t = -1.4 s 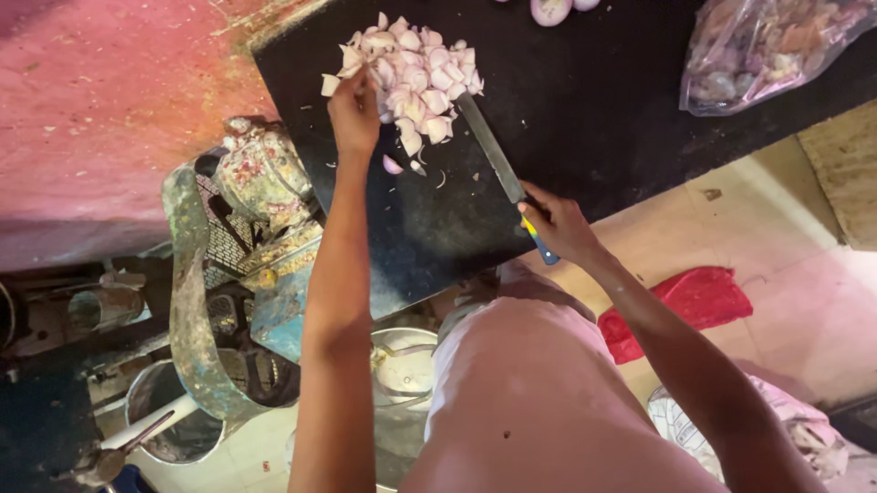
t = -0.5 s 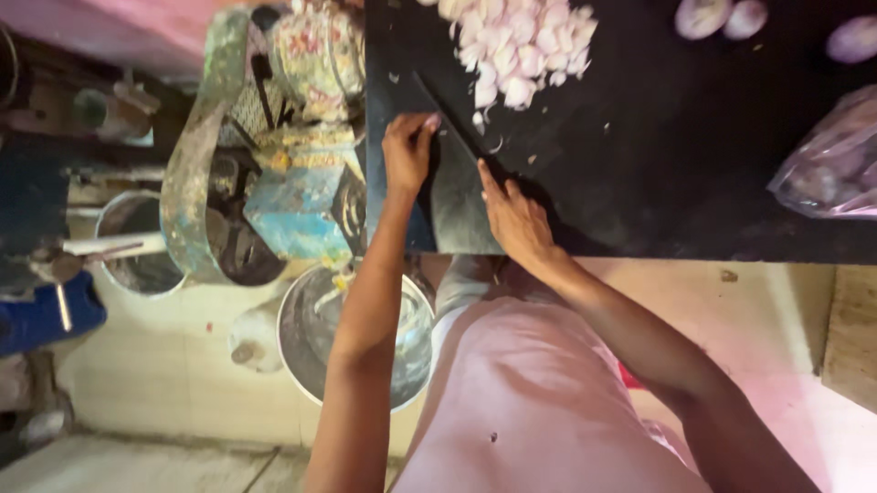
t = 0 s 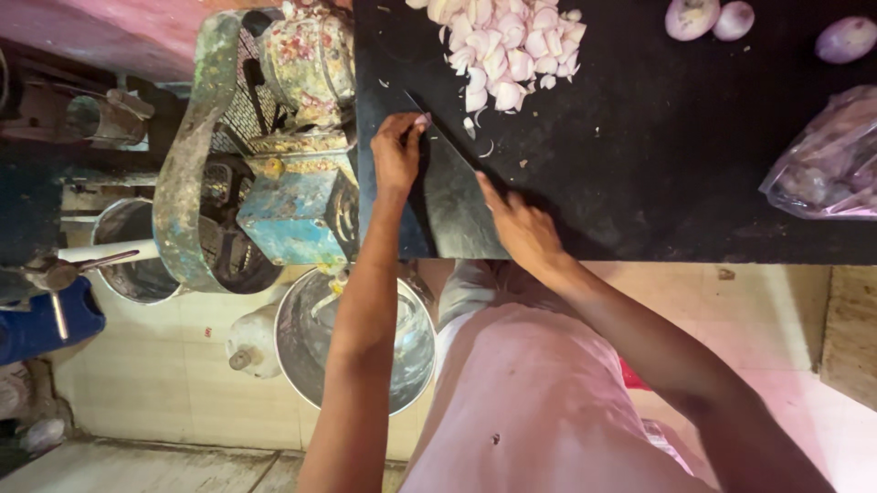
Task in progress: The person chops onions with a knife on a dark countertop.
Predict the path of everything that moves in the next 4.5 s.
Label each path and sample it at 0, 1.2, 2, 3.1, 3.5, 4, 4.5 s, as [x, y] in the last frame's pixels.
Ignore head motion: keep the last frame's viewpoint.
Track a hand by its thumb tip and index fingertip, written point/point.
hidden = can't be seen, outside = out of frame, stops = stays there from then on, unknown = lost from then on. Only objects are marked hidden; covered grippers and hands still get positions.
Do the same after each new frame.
long knife with blue and yellow handle: [463, 159] [455, 135] [439, 128] [440, 134] [461, 149] [462, 146] [464, 153]
right hand: [499, 213]/[485, 177] [504, 188]/[475, 150] [473, 177]/[457, 139] [484, 189]/[460, 148] [486, 202]/[478, 166] [486, 202]/[481, 164] [493, 208]/[483, 174]

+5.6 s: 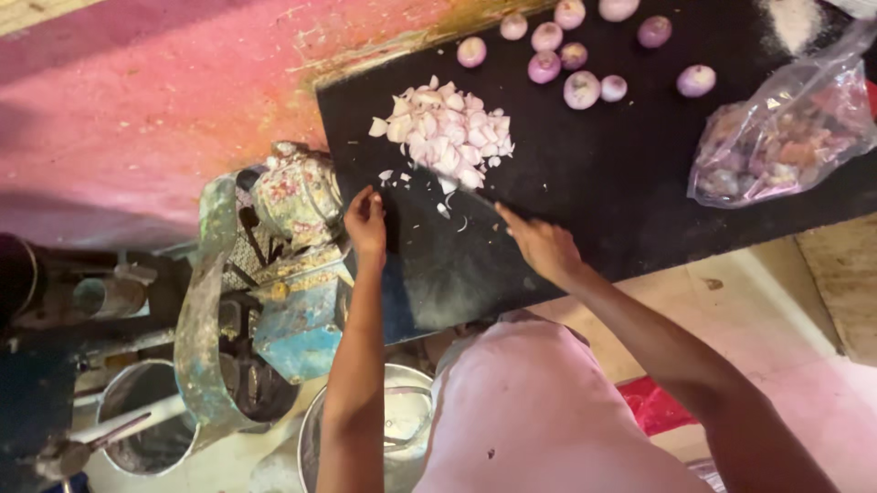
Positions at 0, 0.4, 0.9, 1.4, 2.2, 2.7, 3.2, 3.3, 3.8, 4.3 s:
long knife with blue and yellow handle: [478, 197] [504, 175] [569, 154] [588, 129] [396, 231] [390, 225] [434, 248] [437, 225] [527, 163] [497, 204]
peeled red onion: [581, 90] [581, 90] [581, 90] [509, 119] [360, 210] [357, 211] [377, 192] [377, 192] [377, 192] [365, 207]
pink onion half: hidden hidden hidden hidden hidden hidden [364, 206] [364, 212] [340, 151] [351, 135]
left hand: [379, 192]/[374, 184] [403, 174]/[399, 164] [540, 90]/[551, 61] [511, 146]/[493, 123] [367, 218]/[353, 204] [371, 218]/[357, 204] [372, 215]/[358, 197] [382, 214]/[361, 196] [351, 170]/[337, 141] [377, 221]/[362, 198]
right hand: [509, 231]/[497, 205] [526, 218]/[526, 183] [579, 201]/[589, 183] [576, 185]/[587, 173] [424, 274]/[412, 239] [419, 270]/[410, 235] [473, 292]/[463, 256] [474, 276]/[466, 236] [542, 210]/[548, 176] [517, 242]/[513, 207]

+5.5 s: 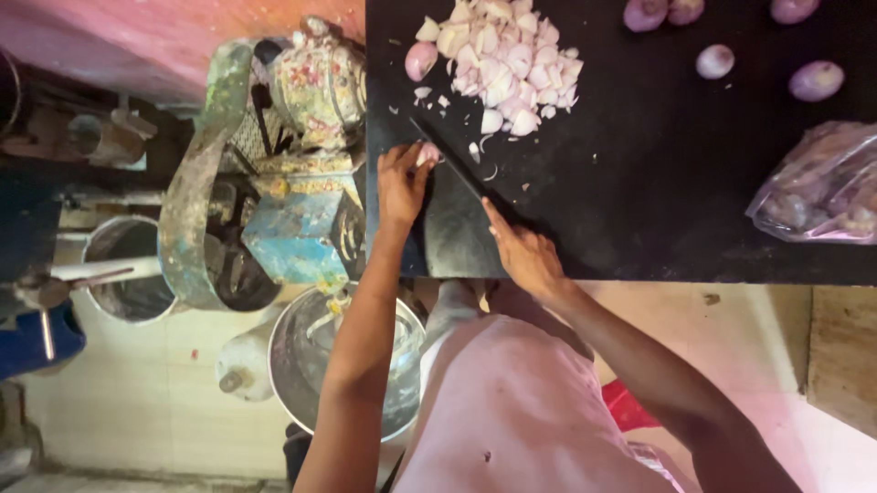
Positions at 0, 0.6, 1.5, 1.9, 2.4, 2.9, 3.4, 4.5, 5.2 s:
long knife with blue and yellow handle: [471, 185] [505, 200] [483, 192] [464, 176] [490, 204] [457, 179] [470, 178] [456, 174] [471, 170]
right hand: [495, 235]/[487, 201] [531, 243]/[522, 218] [514, 239]/[501, 207] [489, 227]/[481, 191] [518, 246]/[506, 215] [485, 230]/[475, 196] [495, 230]/[488, 194] [482, 227]/[473, 187] [496, 228]/[490, 191]

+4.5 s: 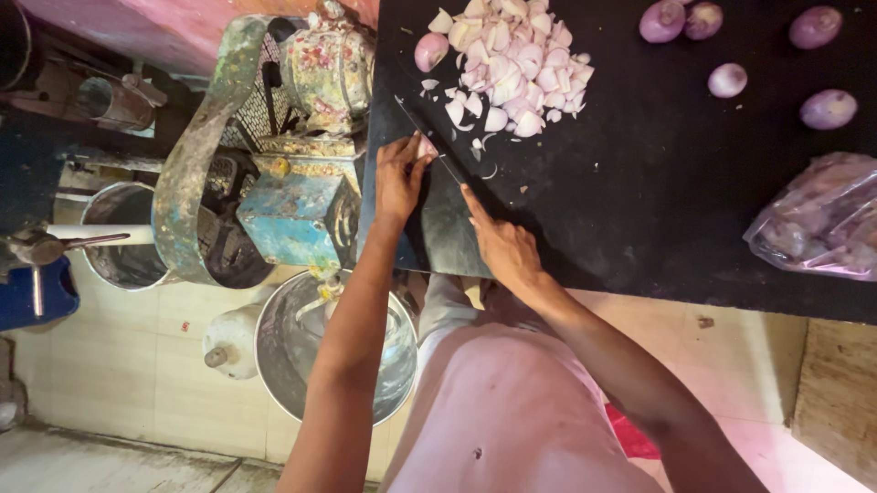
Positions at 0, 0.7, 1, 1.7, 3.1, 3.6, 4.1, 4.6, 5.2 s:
long knife with blue and yellow handle: [452, 170] [468, 167] [448, 164] [492, 187] [442, 142] [474, 158] [459, 159] [496, 188] [453, 144]
peeled red onion: [425, 148] [426, 142] [424, 144] [426, 141] [429, 139] [433, 134] [437, 140] [434, 134] [437, 132]
left hand: [428, 158]/[417, 133] [429, 154]/[418, 128] [425, 154]/[416, 131] [429, 152]/[420, 129] [430, 147]/[421, 124] [436, 146]/[426, 123] stops
right hand: [473, 225]/[468, 185] [488, 228]/[485, 190] [472, 222]/[463, 183] [514, 240]/[511, 203] [465, 199]/[456, 159] [496, 217]/[490, 177] [480, 213]/[475, 173] [514, 244]/[510, 203] [476, 203]/[470, 160]

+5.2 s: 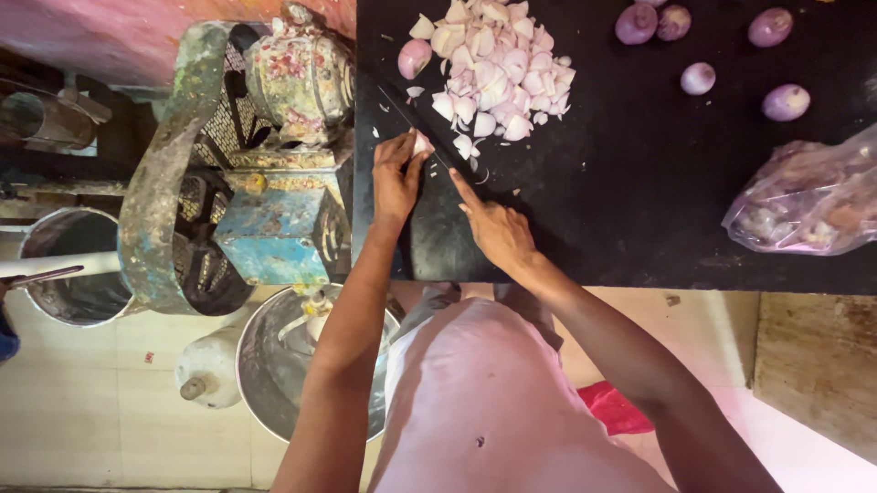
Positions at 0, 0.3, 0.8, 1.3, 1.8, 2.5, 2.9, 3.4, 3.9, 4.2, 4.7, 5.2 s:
long knife with blue and yellow handle: [438, 155] [442, 155] [445, 156] [442, 158] [484, 204] [453, 173] [481, 198] [460, 179] [456, 175] [455, 175] [484, 206] [446, 164]
right hand: [465, 211]/[456, 170] [467, 209]/[460, 168] [466, 211]/[460, 170] [465, 214]/[458, 173] [505, 248]/[500, 211] [475, 226]/[470, 185] [504, 246]/[501, 207] [480, 232]/[476, 192] [479, 230]/[473, 190] [477, 228]/[472, 187] [504, 250]/[500, 210] [468, 218]/[461, 177]

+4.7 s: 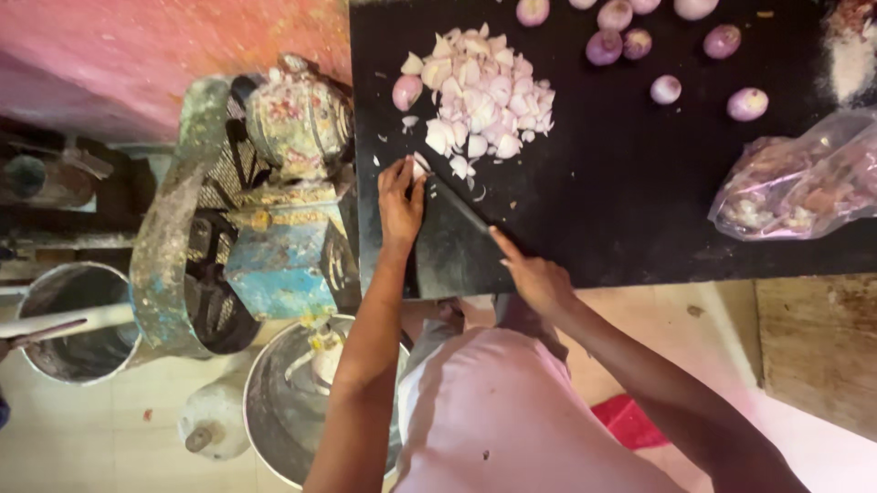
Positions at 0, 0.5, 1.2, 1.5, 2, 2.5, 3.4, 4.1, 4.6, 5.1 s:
long knife with blue and yellow handle: [478, 220] [440, 183] [467, 213] [458, 186] [429, 173] [469, 188] [468, 211] [439, 185] [433, 185] [471, 185]
right hand: [501, 261]/[494, 223] [464, 233]/[455, 194] [492, 253]/[480, 215] [479, 230]/[472, 190] [459, 220]/[447, 181] [494, 239]/[487, 202] [495, 255]/[485, 216] [467, 235]/[455, 196] [462, 229]/[450, 190] [496, 239]/[497, 199]

